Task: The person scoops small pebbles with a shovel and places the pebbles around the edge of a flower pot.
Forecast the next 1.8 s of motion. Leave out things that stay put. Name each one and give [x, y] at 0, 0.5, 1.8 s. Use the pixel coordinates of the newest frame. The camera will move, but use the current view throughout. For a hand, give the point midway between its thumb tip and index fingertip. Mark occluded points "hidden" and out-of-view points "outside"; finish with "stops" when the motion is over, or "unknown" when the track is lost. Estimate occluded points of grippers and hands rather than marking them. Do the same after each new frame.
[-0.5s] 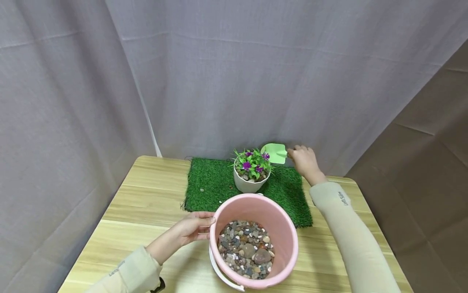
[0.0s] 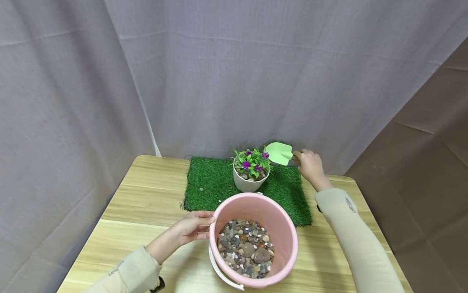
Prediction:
light green hand shovel: [283, 154] [294, 162] [294, 200]
right hand: [303, 157] [311, 168] [305, 211]

